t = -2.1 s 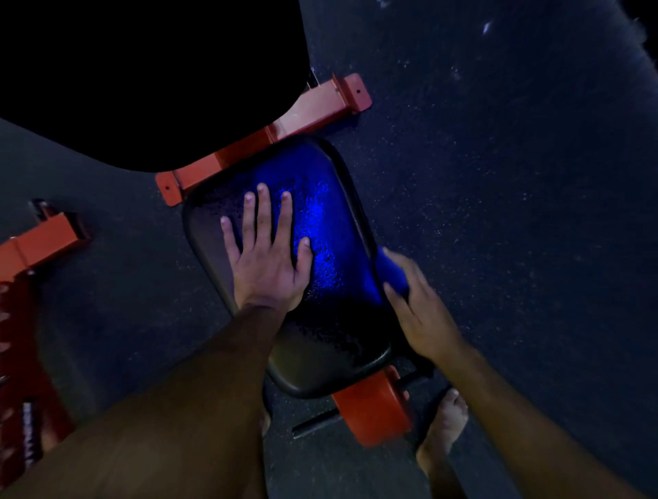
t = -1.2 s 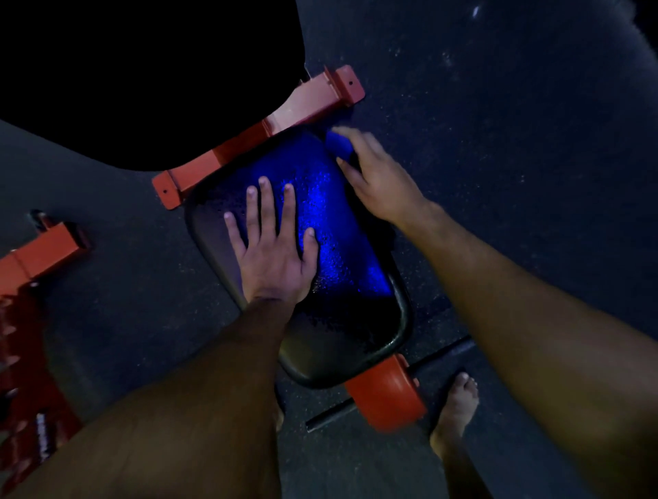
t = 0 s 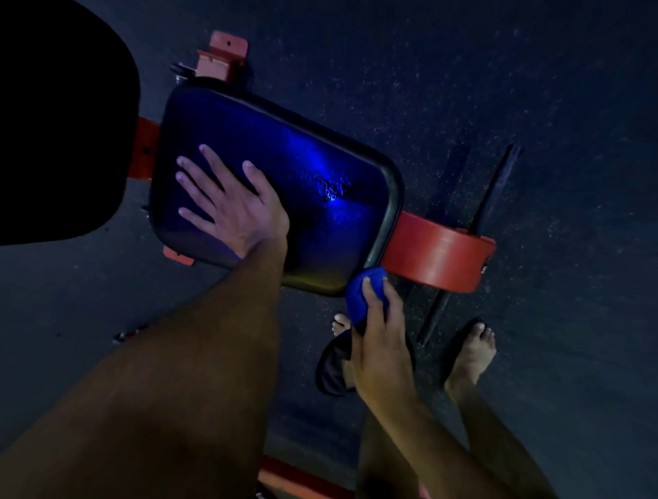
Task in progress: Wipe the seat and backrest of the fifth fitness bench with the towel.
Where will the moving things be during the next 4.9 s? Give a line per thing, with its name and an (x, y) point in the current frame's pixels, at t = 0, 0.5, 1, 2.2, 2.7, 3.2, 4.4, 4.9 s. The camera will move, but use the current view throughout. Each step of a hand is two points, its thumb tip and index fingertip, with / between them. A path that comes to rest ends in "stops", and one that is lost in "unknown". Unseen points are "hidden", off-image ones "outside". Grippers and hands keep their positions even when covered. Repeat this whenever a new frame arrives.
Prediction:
blue and black towel: (362, 309) (366, 291) (383, 233) hidden outside outside (348, 293) (238, 285)
left hand: (240, 167)/(199, 154) (240, 167)/(199, 154) (243, 167)/(201, 154) outside outside outside (294, 228)/(348, 225) (295, 225)/(347, 223)
right hand: (358, 327)/(370, 279) (360, 309)/(375, 256) (378, 250)/(400, 208) unknown

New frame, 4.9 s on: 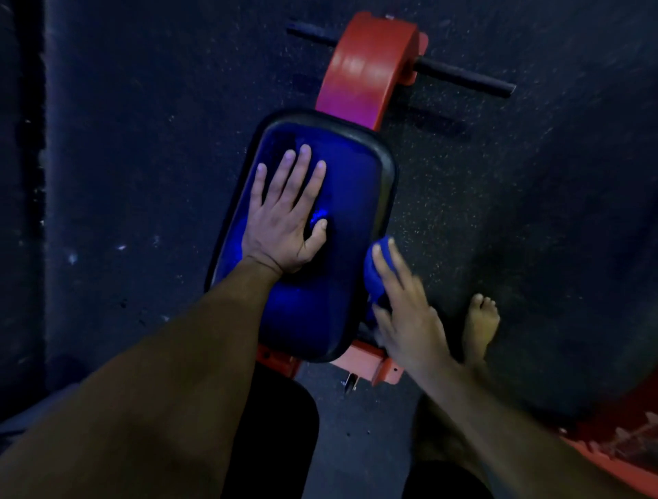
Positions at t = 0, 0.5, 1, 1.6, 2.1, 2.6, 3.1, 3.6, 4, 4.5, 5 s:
blue and black towel: (375, 278) (385, 174) (355, 308) (352, 318) (354, 308) (398, 205) (354, 159) (365, 197) (311, 152) (314, 141) (311, 154)
left hand: (320, 217)/(314, 162) (320, 216)/(312, 161) (318, 218)/(311, 162) (317, 218)/(311, 163) (316, 218)/(311, 163) (303, 215)/(281, 167) (292, 250)/(249, 223) (283, 251)/(246, 223) (284, 250)/(246, 222) (285, 251)/(248, 223) (254, 270)/(210, 261)
right hand: (378, 304)/(373, 243) (371, 189)/(396, 150) (338, 315)/(361, 281) (334, 326)/(357, 302) (345, 307)/(369, 281) (383, 229)/(393, 150) (327, 201)/(296, 170) (383, 231)/(345, 214) (299, 177)/(264, 157) (295, 171)/(266, 157) (294, 172)/(262, 156)

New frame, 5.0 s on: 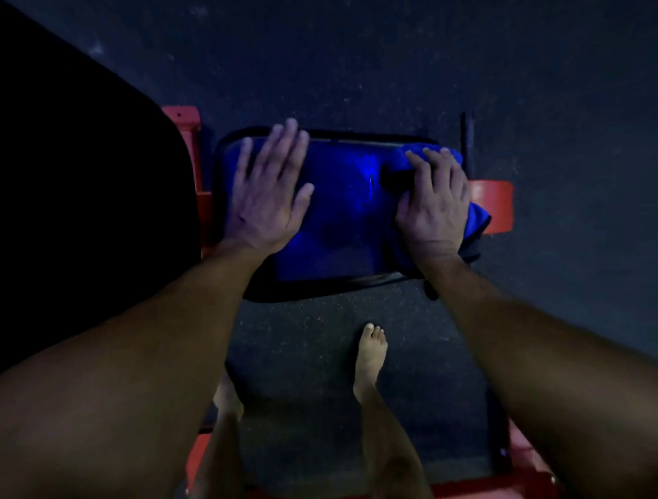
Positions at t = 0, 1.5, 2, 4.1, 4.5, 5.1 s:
blue and black towel: (432, 201) (370, 253) (392, 203) hidden hidden (509, 283)
left hand: (305, 184)/(295, 134) (267, 200)/(260, 153) (278, 201)/(263, 154) unknown
right hand: (409, 190)/(413, 155) (360, 281)/(323, 268) (354, 217)/(337, 184) unknown

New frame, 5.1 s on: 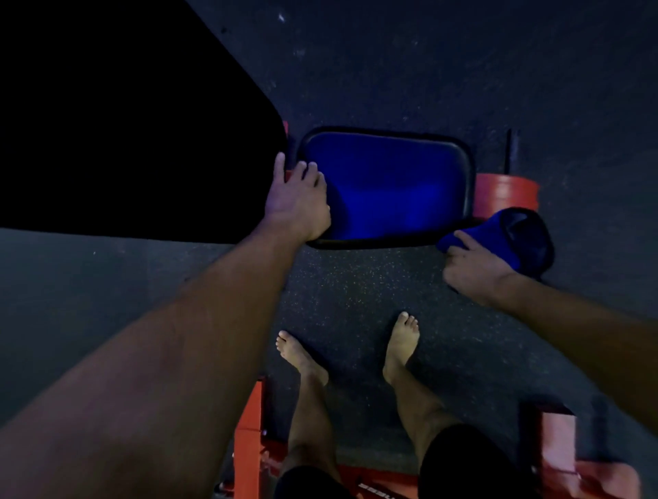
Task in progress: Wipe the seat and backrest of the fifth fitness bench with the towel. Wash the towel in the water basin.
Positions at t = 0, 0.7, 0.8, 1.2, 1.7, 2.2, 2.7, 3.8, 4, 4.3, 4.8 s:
blue and black towel: (502, 242) (471, 301) (454, 312) (344, 346) outside hidden hidden hidden hidden hidden hidden
left hand: (329, 204)/(323, 171) (415, 353)/(396, 279) (403, 368)/(396, 289) (335, 426)/(351, 323) unknown
right hand: (457, 275)/(450, 275) (447, 331)/(408, 310) (433, 358)/(391, 324) (377, 426)/(328, 343) outside unknown

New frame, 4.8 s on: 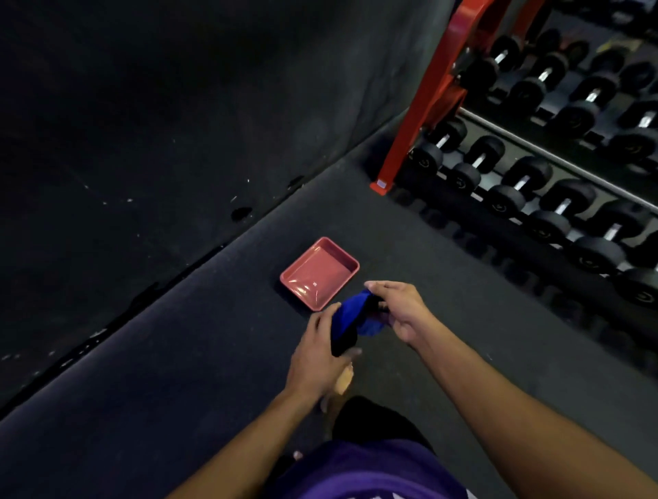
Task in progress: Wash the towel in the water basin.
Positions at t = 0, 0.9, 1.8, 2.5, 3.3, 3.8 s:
blue and black towel: (356, 317) (304, 97) (314, 84) (307, 152) (300, 211) (309, 238)
left hand: (354, 340)/(337, 300) (282, 68)/(286, 67) (303, 92)/(309, 87) (292, 155)/(297, 130) (286, 198)/(290, 196) (297, 227)/(300, 227)
right hand: (370, 284)/(363, 281) (325, 89)/(332, 100) (335, 38)/(331, 61) (328, 148)/(341, 137) (314, 218)/(320, 219) (319, 241)/(326, 245)

